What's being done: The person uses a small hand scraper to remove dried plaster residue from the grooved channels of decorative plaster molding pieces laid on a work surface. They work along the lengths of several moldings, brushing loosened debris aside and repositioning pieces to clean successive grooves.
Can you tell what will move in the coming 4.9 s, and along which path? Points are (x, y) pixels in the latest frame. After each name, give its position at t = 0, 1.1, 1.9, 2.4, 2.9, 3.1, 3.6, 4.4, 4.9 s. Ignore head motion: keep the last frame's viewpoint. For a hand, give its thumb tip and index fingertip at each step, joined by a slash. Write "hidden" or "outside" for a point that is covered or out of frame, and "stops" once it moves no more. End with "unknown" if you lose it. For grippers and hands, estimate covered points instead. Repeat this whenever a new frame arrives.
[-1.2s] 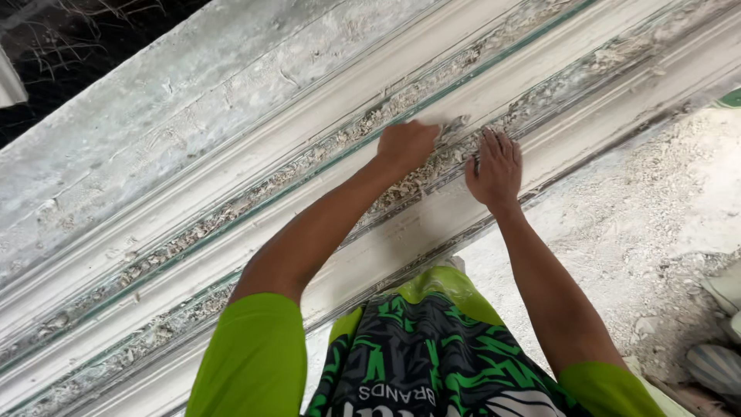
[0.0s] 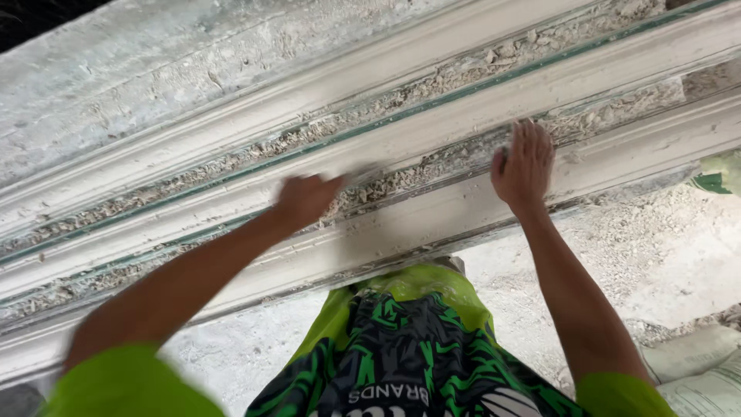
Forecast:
small metal hand scraper: (361, 175) (398, 164) (384, 171) (401, 172) (450, 163) (426, 170) (496, 141) (519, 110) (512, 131)
left hand: (329, 187)/(340, 171) (364, 182)/(382, 164) (358, 191)/(375, 171) (362, 195)/(381, 176) (435, 193)/(441, 165) (416, 198)/(419, 176) (488, 155)/(493, 135) (510, 116)/(504, 113) (484, 153)/(499, 133)
right hand: (504, 149)/(520, 123) (497, 153)/(512, 125) (502, 156)/(514, 130) (503, 157)/(514, 133) (515, 153)/(524, 131) (516, 150)/(531, 126) (579, 127)/(577, 122) (647, 109)/(666, 82) (646, 114)/(667, 89)

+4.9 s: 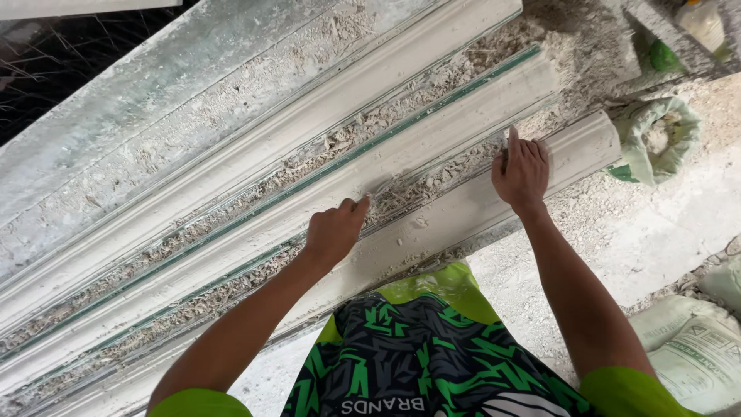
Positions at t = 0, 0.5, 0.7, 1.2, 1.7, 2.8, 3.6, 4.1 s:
small metal hand scraper: (376, 192) (386, 177) (378, 188) (408, 180) (381, 192) (431, 157) (388, 180) (408, 172)
left hand: (355, 218)/(365, 197) (368, 190)/(362, 188) (358, 207)/(361, 193) (377, 194)/(383, 191) (357, 218)/(371, 195) (404, 188)/(418, 165) (374, 197)/(380, 179) (399, 188)/(409, 168)
right hand: (503, 151)/(516, 125) (505, 150)/(516, 124) (506, 150)/(517, 125) (501, 157)/(512, 133) (504, 153)/(514, 129) (499, 154)/(508, 129) (539, 120)/(563, 94) (534, 119)/(545, 100)

